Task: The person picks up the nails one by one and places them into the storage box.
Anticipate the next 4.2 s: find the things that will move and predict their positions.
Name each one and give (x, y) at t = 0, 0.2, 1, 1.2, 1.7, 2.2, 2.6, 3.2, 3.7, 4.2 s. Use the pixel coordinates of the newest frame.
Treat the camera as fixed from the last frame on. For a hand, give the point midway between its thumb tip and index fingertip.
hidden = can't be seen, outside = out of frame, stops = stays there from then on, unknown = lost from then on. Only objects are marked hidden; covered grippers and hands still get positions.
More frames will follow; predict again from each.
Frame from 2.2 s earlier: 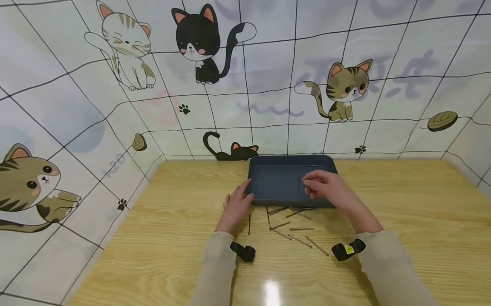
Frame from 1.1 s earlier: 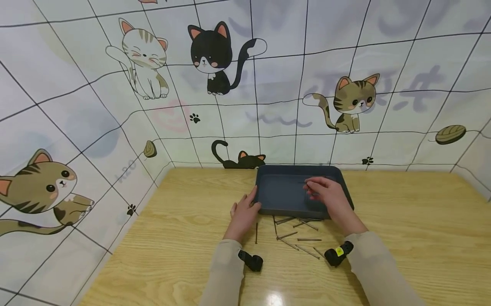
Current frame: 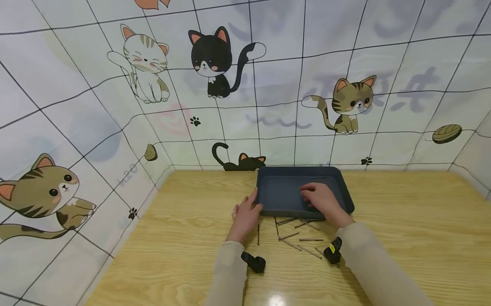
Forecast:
right hand: (305, 190) (304, 192) (301, 195) (300, 196) (301, 195) (303, 189) (309, 186) (309, 188) (308, 195) (312, 211)

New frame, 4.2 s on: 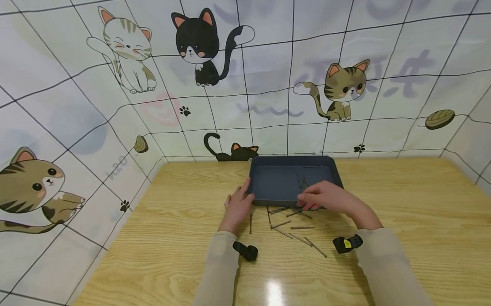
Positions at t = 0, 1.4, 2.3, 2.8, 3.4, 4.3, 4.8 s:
dark metal nail: (294, 213) (294, 213) (294, 216) (295, 213) (294, 199) (293, 176) (292, 175)
right hand: (302, 201) (301, 220) (301, 218) (299, 216) (293, 198) (298, 171) (298, 171)

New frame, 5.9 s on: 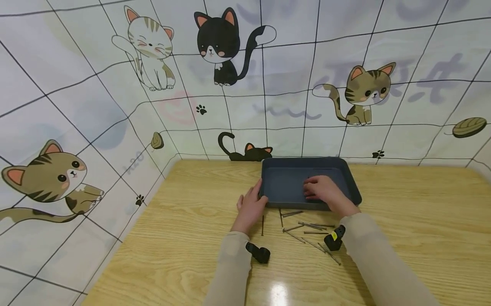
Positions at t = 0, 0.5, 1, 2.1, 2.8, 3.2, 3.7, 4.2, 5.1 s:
dark metal nail: (305, 187) hidden hidden hidden hidden (321, 186) stops
dark metal nail: (322, 225) (322, 225) (322, 225) (322, 225) (322, 225) (322, 225) (322, 225) (317, 226) (307, 227)
right hand: (308, 184) (307, 190) (306, 191) (312, 177) (312, 194) (310, 203) (314, 217) (313, 227) (315, 233)

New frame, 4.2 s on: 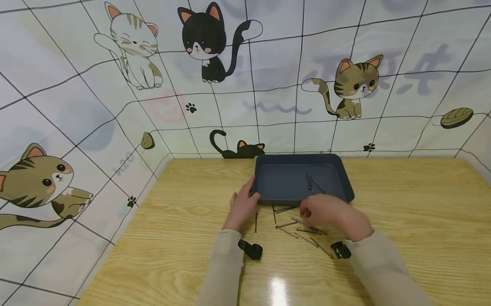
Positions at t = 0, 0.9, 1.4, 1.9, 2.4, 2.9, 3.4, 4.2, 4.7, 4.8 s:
dark metal nail: (309, 221) (299, 222) (296, 207) (298, 191) (302, 179) (299, 175) (300, 183) hidden hidden hidden
right hand: (305, 222) (307, 228) (300, 213) (302, 190) (309, 175) (307, 177) (303, 179) (299, 185) stops

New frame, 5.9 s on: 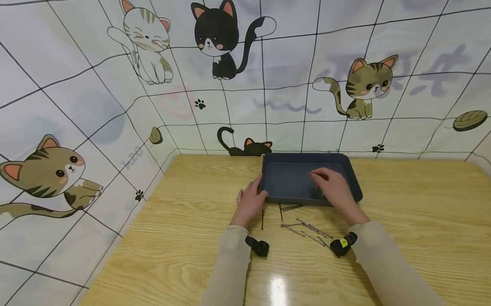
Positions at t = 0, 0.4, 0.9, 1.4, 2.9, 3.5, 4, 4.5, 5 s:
dark metal nail: (307, 225) (307, 225) (307, 225) (307, 225) (307, 225) (304, 225) (302, 219) (299, 206) (308, 182)
right hand: (314, 175) (318, 174) (320, 175) (310, 191) (313, 228) (318, 228) (313, 222) (308, 208) (312, 180)

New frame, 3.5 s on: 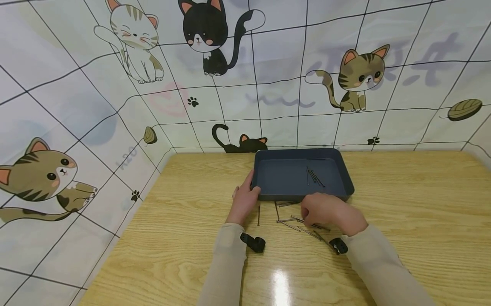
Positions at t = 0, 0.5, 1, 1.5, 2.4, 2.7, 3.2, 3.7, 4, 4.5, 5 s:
dark metal nail: (300, 220) (297, 214) (294, 201) (303, 178) (305, 168) (303, 171) (302, 176) (299, 178) (300, 179) (298, 181) (306, 180)
right hand: (313, 222) (308, 217) (302, 203) (306, 175) (309, 171) (308, 174) (307, 178) (308, 184) (309, 183) (308, 179) (309, 172)

